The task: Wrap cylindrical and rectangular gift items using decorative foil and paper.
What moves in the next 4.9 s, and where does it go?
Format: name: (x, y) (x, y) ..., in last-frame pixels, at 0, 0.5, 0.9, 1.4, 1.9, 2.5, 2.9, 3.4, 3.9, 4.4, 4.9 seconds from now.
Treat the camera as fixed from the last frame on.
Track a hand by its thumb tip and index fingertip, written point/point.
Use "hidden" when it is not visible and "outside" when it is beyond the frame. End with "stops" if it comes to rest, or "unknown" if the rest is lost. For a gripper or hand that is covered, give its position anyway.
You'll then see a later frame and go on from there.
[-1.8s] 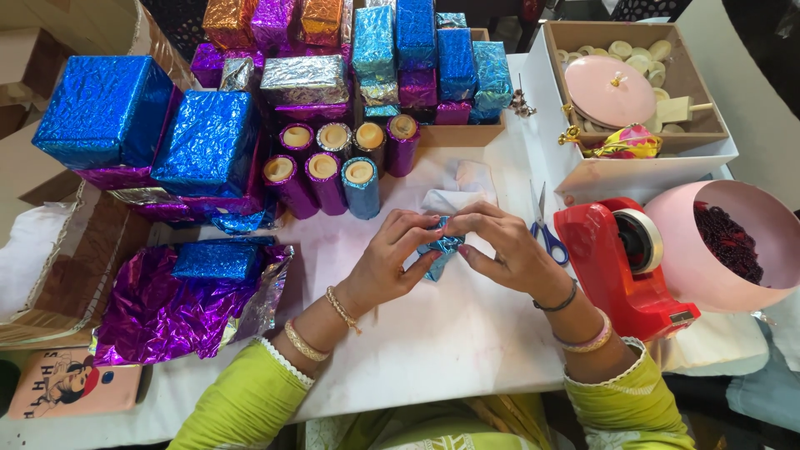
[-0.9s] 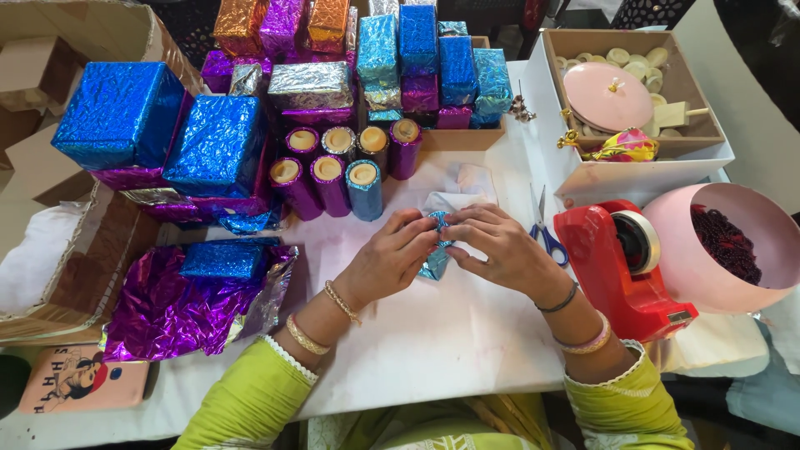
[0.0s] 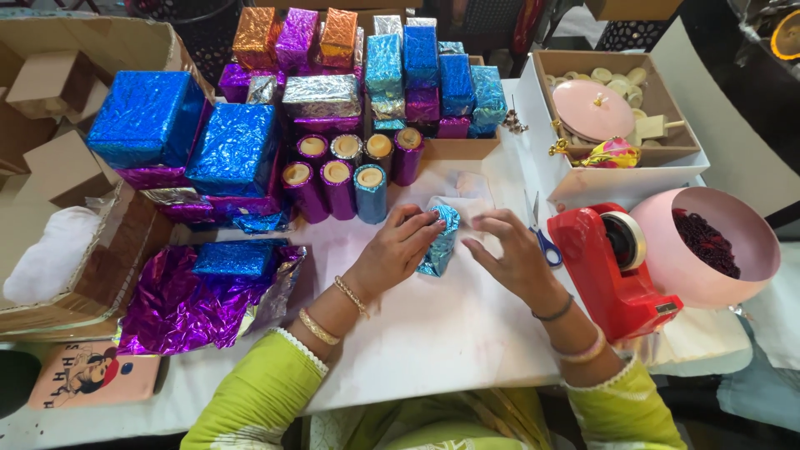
piece of clear tape: hidden hidden hidden hidden (647, 275) (657, 273) (667, 319) (643, 332) (520, 251) (448, 209) (443, 206)
right hand: (465, 244)/(479, 225) (650, 294)/(666, 288) (674, 290)/(679, 295) (676, 286)/(681, 286) (655, 288)/(659, 283) (677, 292)/(674, 285) (674, 318)/(695, 309) (645, 331)/(651, 328) (520, 261)/(528, 255) (454, 214)/(459, 208) (449, 218)/(455, 208)

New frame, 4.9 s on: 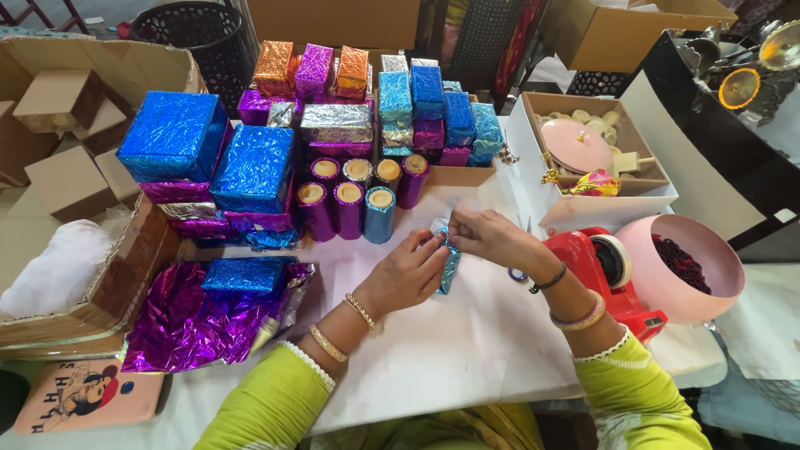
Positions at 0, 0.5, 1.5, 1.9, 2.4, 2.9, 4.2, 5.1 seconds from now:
light blue foil-wrapped cylinder: (446, 259) (448, 257) (438, 255) (445, 257) (445, 260) (445, 261) (464, 244) (449, 249)
left hand: (442, 270)/(446, 248) (440, 267)/(451, 239) (443, 262)/(436, 224) (445, 264)/(443, 236) (438, 259)/(441, 239) (442, 260)/(441, 241) (425, 261)/(423, 249) (526, 428)/(521, 424)
right hand: (453, 241)/(458, 232) (458, 241)/(461, 231) (453, 246)/(448, 237) (460, 240)/(458, 226) (456, 244)/(451, 236) (456, 247)/(450, 236) (459, 274)/(456, 248) (448, 277)/(446, 240)

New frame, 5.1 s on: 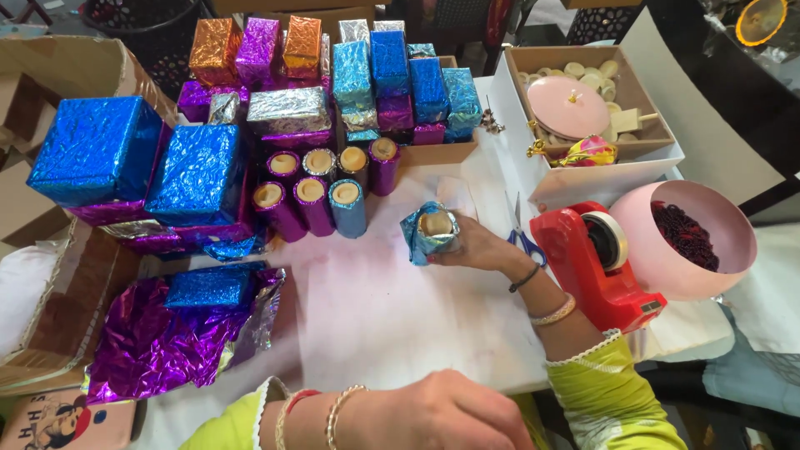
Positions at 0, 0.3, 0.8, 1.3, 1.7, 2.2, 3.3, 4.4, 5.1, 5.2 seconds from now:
light blue foil-wrapped cylinder: (431, 233) (430, 236) (431, 236) (431, 236) (432, 238) (434, 236) (440, 254) (432, 260) stops
white tissue: hidden hidden hidden (416, 335) hidden hidden (437, 214) stops
left hand: outside (483, 449)/(484, 441) (473, 445)/(476, 437) (455, 358)/(451, 352) (418, 250)/(419, 206) (414, 235)/(427, 204) (418, 260)/(440, 250) (431, 255)/(433, 243) (414, 245)/(428, 224) (415, 245)/(428, 224)
right hand: (432, 264)/(428, 223) (432, 266)/(432, 220) (431, 266)/(433, 218) (433, 265)/(429, 220) (430, 268)/(429, 221) (426, 263)/(429, 212) (435, 279)/(424, 224) (443, 256)/(444, 231) (427, 280)/(431, 257) (425, 284)/(433, 260)

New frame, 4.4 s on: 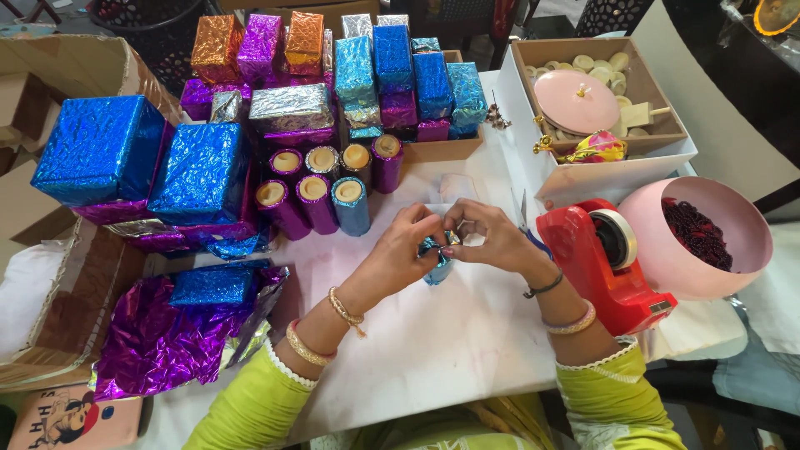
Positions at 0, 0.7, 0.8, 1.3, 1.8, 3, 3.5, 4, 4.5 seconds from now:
left hand: (437, 254)/(438, 242) (419, 244)/(433, 222) (420, 243)/(433, 222) (421, 236)/(415, 224) (431, 252)/(427, 245) (424, 253)/(430, 242) (428, 257)/(433, 244) (426, 250)/(431, 235) (428, 248)/(430, 236)
right hand: (449, 254)/(450, 230) (432, 279)/(436, 256) (430, 283)/(438, 259) (433, 272)/(449, 261) (436, 272)/(452, 257) (438, 260)/(443, 233) (440, 255)/(444, 229) (436, 265)/(435, 225) (441, 247)/(438, 231)

